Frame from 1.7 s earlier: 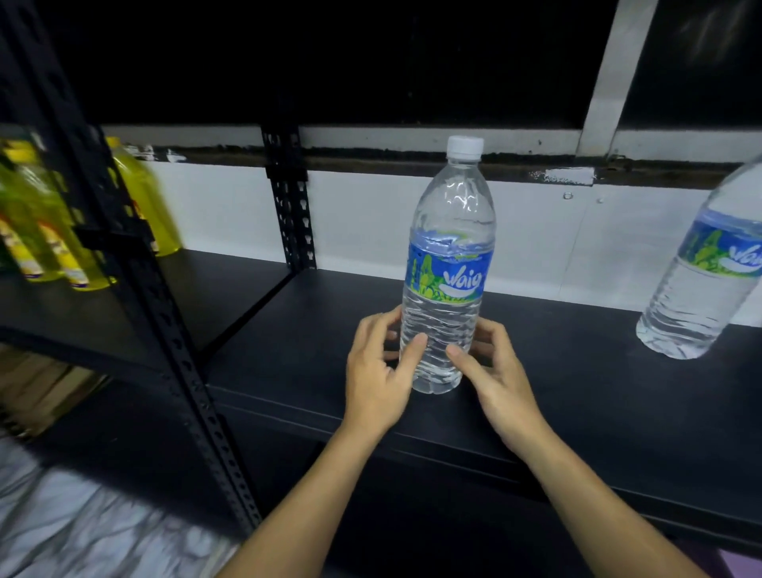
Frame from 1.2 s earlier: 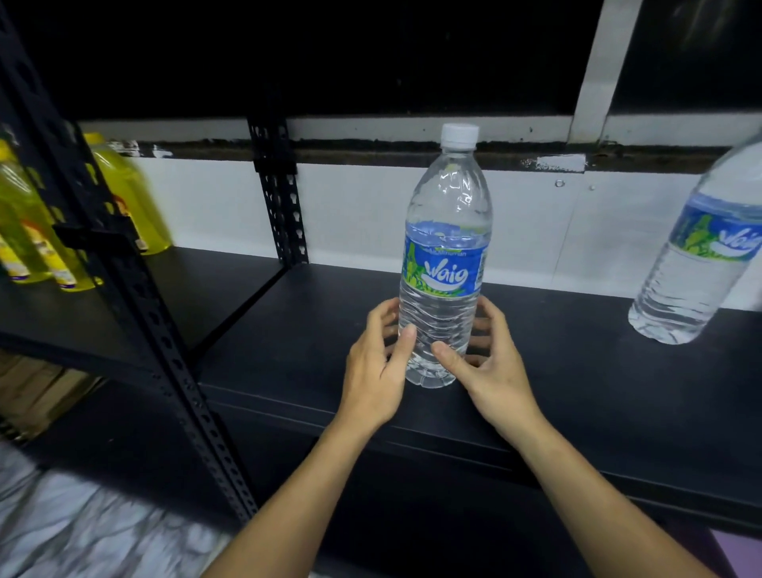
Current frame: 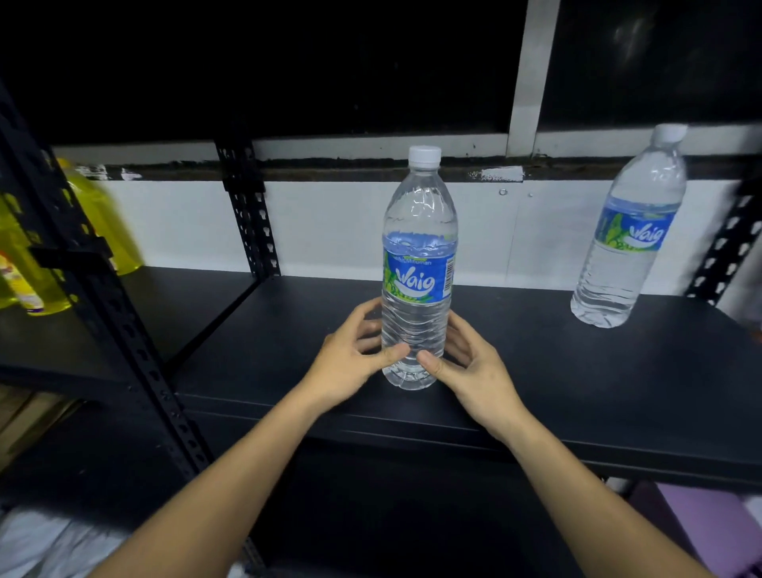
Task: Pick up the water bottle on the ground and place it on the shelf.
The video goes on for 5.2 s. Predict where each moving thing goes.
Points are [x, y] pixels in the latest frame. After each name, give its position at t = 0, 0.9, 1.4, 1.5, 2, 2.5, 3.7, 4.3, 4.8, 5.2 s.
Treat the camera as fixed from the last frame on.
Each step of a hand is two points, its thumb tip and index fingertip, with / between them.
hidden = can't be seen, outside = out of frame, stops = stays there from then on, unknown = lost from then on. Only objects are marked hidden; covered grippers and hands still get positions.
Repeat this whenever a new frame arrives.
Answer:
clear water bottle with blue-green label: [417, 274] [564, 280] [655, 284] [664, 285] [714, 288] [734, 284] [682, 258] [680, 254] stops
left hand: [407, 348]/[389, 300] [526, 369]/[499, 310] [593, 393]/[565, 306] [602, 400]/[574, 311] [591, 405]/[566, 359] stops
right hand: [418, 358]/[433, 309] [539, 372]/[557, 320] [603, 377]/[629, 322] [612, 376]/[638, 323] [660, 379]/[678, 328] [685, 371]/[697, 329] [645, 341]/[668, 315] [637, 325]/[675, 297] [607, 322]/[691, 300] [605, 326]/[684, 300]

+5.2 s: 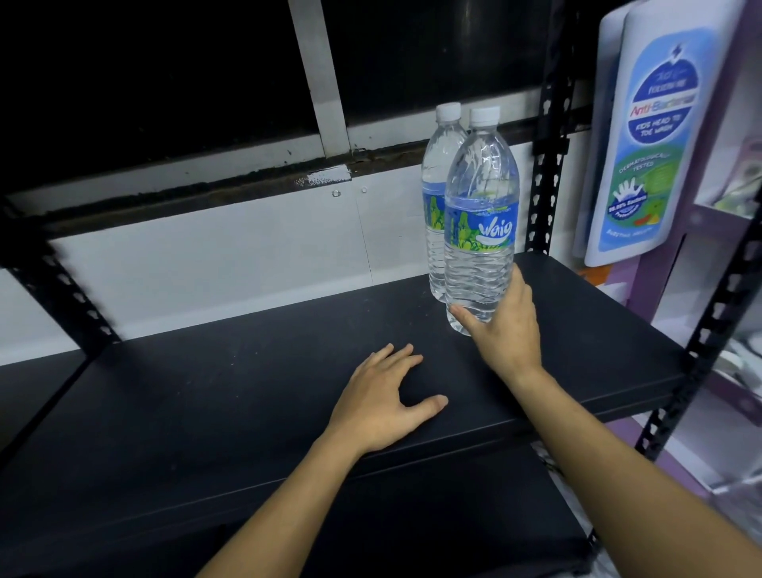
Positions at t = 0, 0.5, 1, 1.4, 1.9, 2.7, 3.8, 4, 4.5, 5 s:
clear water bottle with blue-green label: hidden hidden hidden hidden outside outside outside outside [241, 443] [307, 330]
clear water bottle with blue-green label: hidden hidden hidden hidden outside outside outside outside [30, 434] [137, 350]
left hand: [447, 395]/[424, 349] [445, 396]/[422, 351] [425, 551]/[383, 462] outside outside outside outside outside [42, 368]/outside [144, 294]/[88, 274]
right hand: [450, 308]/[508, 264] [459, 313]/[514, 264] [468, 442]/[473, 379] outside outside outside outside outside [221, 294]/[274, 239] [285, 256]/[326, 206]

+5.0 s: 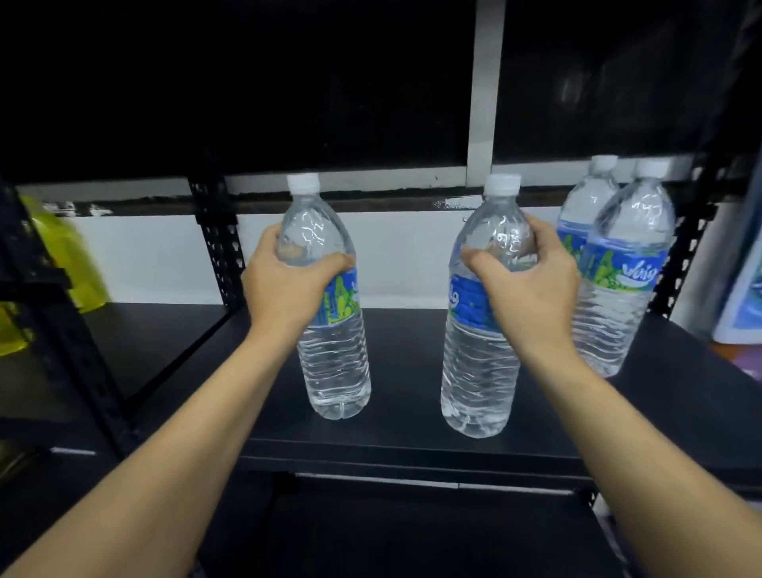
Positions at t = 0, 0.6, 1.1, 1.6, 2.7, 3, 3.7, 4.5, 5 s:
clear water bottle with blue-green label: [488, 307] [439, 283] [450, 286] [451, 282] [453, 284] [453, 284] [463, 284] stops
clear water bottle with blue-green label: [325, 300] [323, 285] stops
left hand: [350, 257]/[312, 235] [349, 247]/[292, 221] [417, 340]/[403, 309] [434, 336]/[427, 303] [421, 334]/[426, 326] [431, 340]/[422, 330] [452, 369]/[431, 334] [452, 372]/[439, 329] [447, 373]/[437, 328]
right hand: [470, 249]/[505, 217] [423, 243]/[462, 217] [464, 328]/[478, 294] [458, 343]/[474, 303] [446, 355]/[472, 323] [455, 347]/[464, 312] [454, 329]/[466, 309] [472, 334]/[485, 298] [457, 364]/[478, 319]

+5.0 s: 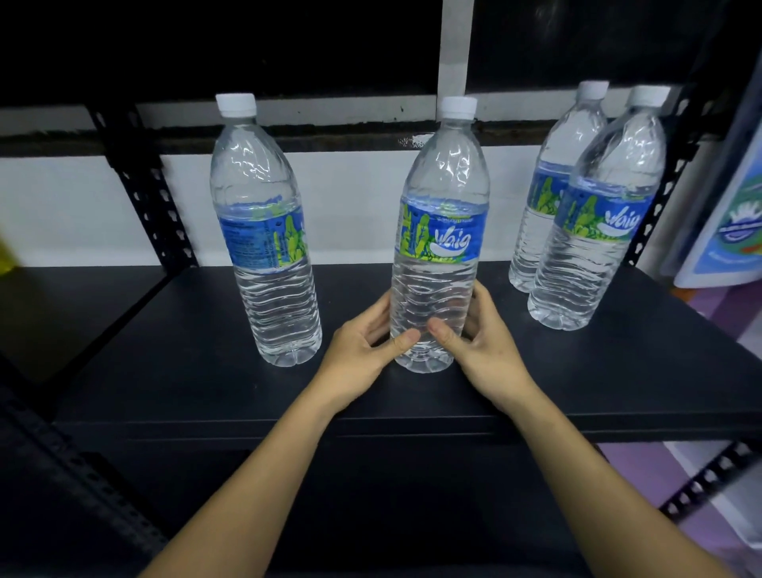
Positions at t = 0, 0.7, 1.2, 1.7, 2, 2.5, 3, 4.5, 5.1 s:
clear water bottle with blue-green label: [438, 242] [447, 237] [452, 212] [442, 200] stops
clear water bottle with blue-green label: [265, 241] [265, 241] [265, 241] [265, 241] [265, 241] [265, 241] [263, 240] [290, 250] [367, 253]
left hand: [417, 336]/[404, 286] [421, 377]/[401, 335] [420, 374]/[400, 335] [421, 373]/[401, 334] [420, 372]/[401, 333] [409, 366]/[394, 328] [301, 341]/[260, 308] [282, 328]/[268, 295] [365, 347]/[342, 311]
right hand: [427, 327]/[450, 275] [428, 322]/[460, 268] [436, 285]/[457, 245] [428, 268]/[449, 235] [427, 265]/[448, 233] [425, 286]/[451, 267] [311, 307]/[313, 301] [297, 323]/[308, 290] [383, 336]/[377, 304]

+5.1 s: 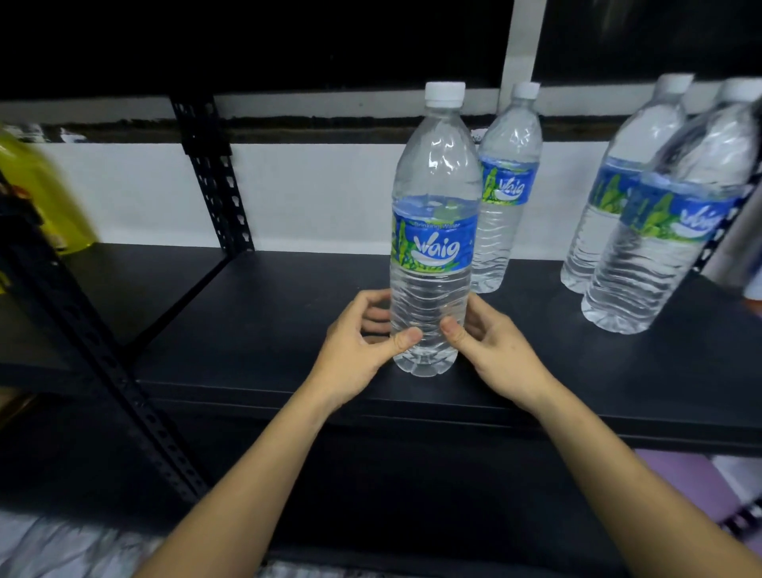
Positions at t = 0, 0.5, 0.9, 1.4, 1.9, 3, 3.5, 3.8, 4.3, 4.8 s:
clear water bottle with blue-green label: [433, 241] [510, 233] [508, 219] stops
left hand: [423, 333]/[399, 298] [487, 326]/[464, 283] [487, 302]/[463, 269] [485, 302]/[462, 267] [482, 299]/[463, 270] [485, 314]/[462, 255] [421, 432]/[396, 380] outside outside outside
right hand: [441, 323]/[434, 293] [511, 308]/[516, 281] [509, 285]/[517, 260] [490, 306]/[529, 250] [492, 301]/[534, 246] [496, 304]/[519, 251] [480, 395]/[487, 349] outside outside outside

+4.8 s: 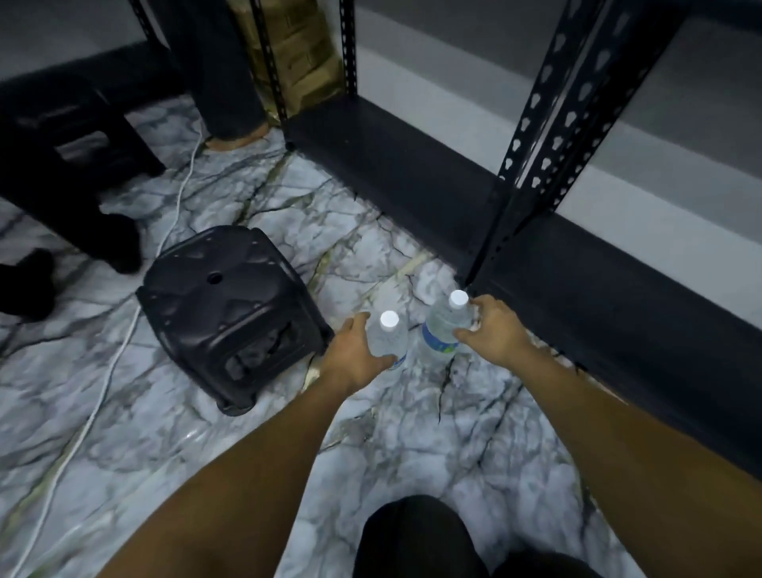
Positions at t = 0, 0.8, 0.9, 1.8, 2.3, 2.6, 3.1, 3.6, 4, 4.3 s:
clear water bottle with blue-green label: [444, 328] [451, 352] [459, 364] outside outside outside outside outside outside outside
clear water bottle with blue-green label: [387, 341] [404, 352] [407, 354] outside outside outside outside outside stops
left hand: [395, 358]/[367, 317] [422, 367]/[396, 330] [427, 372]/[400, 336] outside unknown
right hand: [454, 332]/[475, 304] [441, 354]/[463, 328] [451, 364]/[473, 340] outside unknown

